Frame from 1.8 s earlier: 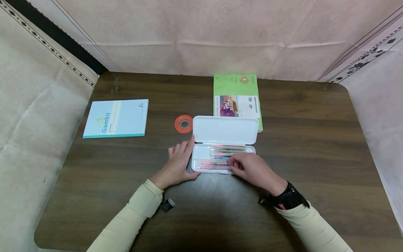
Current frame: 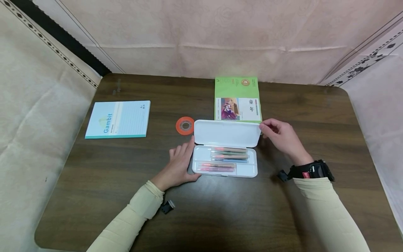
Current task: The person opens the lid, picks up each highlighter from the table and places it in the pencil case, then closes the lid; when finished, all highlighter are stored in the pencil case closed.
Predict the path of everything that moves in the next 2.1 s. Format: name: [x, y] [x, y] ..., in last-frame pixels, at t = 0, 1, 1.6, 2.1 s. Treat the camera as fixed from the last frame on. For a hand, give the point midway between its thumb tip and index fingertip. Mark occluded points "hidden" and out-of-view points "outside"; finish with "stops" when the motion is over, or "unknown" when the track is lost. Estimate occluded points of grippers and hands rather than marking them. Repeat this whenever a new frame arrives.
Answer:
white plastic pencil case: [226, 148] [226, 160] stops
right hand: [258, 126] [256, 158] [253, 161] [253, 162]

